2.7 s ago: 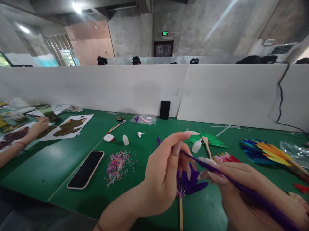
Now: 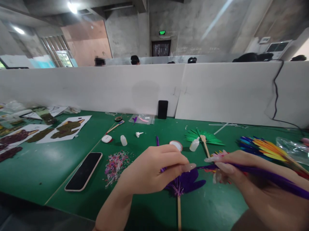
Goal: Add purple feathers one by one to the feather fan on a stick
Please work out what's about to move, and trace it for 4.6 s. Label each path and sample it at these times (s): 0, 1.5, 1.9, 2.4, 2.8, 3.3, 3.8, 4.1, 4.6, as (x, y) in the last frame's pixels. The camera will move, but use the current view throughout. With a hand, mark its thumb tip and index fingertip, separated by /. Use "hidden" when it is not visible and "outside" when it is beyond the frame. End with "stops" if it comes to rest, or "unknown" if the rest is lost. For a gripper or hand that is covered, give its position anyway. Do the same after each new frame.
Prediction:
long purple feather: (251, 170) (247, 166) (240, 165) (237, 179) (239, 178) (241, 176) (244, 175) (244, 173) (244, 170)
left hand: (185, 167)/(189, 174) (131, 145)/(126, 147) (154, 133)/(158, 138) (185, 148)/(175, 155) (182, 146)/(177, 158) (181, 147)/(179, 158) (181, 147)/(178, 160) stops
right hand: (218, 160)/(218, 166) (216, 161)/(217, 162) (211, 156)/(210, 161) (213, 169)/(214, 171) unknown

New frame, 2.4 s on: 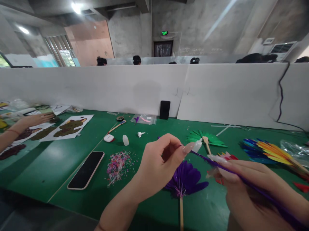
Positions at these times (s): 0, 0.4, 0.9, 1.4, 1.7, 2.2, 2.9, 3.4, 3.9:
long purple feather: (245, 182) (248, 180) (249, 179) (253, 178) (254, 175) (253, 173) (253, 172) (251, 170) (248, 173)
left hand: (190, 149)/(181, 156) (188, 147)/(183, 159) (187, 148)/(185, 158) (187, 148)/(184, 161) (185, 147)/(186, 159) (185, 148)/(185, 159) (186, 148)/(184, 161) (186, 143)/(182, 160) (197, 154)/(182, 159)

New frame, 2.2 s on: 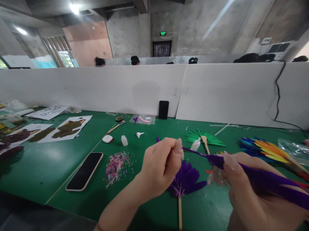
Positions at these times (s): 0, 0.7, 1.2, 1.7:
left hand: (181, 148)/(182, 159) (183, 147)/(180, 160) (182, 142)/(178, 160) (194, 154)/(179, 159)
right hand: (222, 156)/(216, 170) (221, 153)/(217, 170) (221, 148)/(217, 172) (215, 155)/(212, 169)

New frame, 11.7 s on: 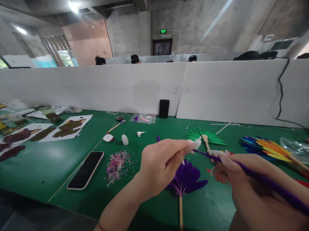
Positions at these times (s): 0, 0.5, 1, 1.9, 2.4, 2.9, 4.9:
long purple feather: (249, 172) (245, 159) (238, 151) (243, 156) (244, 166) (246, 178) (249, 173)
left hand: (187, 149)/(193, 148) (197, 167)/(185, 171) (191, 156)/(183, 168) (158, 136)/(145, 147) (149, 135)/(149, 137) (186, 145)/(188, 153) (185, 146)/(186, 149)
right hand: (218, 159)/(222, 165) (213, 149)/(217, 168) (213, 146)/(224, 171) (218, 146)/(227, 172) unknown

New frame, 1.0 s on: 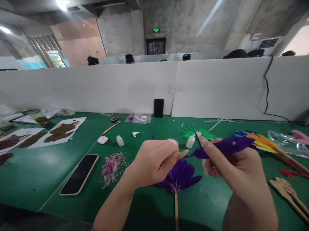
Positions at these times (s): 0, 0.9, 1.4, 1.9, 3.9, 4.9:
long purple feather: (222, 147) (227, 151) (227, 161) (228, 172) (230, 167) (231, 165)
left hand: (179, 154)/(172, 166) (149, 136)/(136, 148) (141, 136)/(141, 137) (173, 144)/(176, 151) (173, 144)/(175, 147) (162, 150)/(171, 144)

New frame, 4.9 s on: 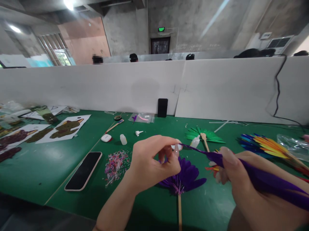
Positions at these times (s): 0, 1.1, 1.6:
long purple feather: (249, 171) (247, 168) (242, 169)
right hand: (219, 149)/(226, 174) (216, 146)/(225, 174) (211, 149)/(222, 172)

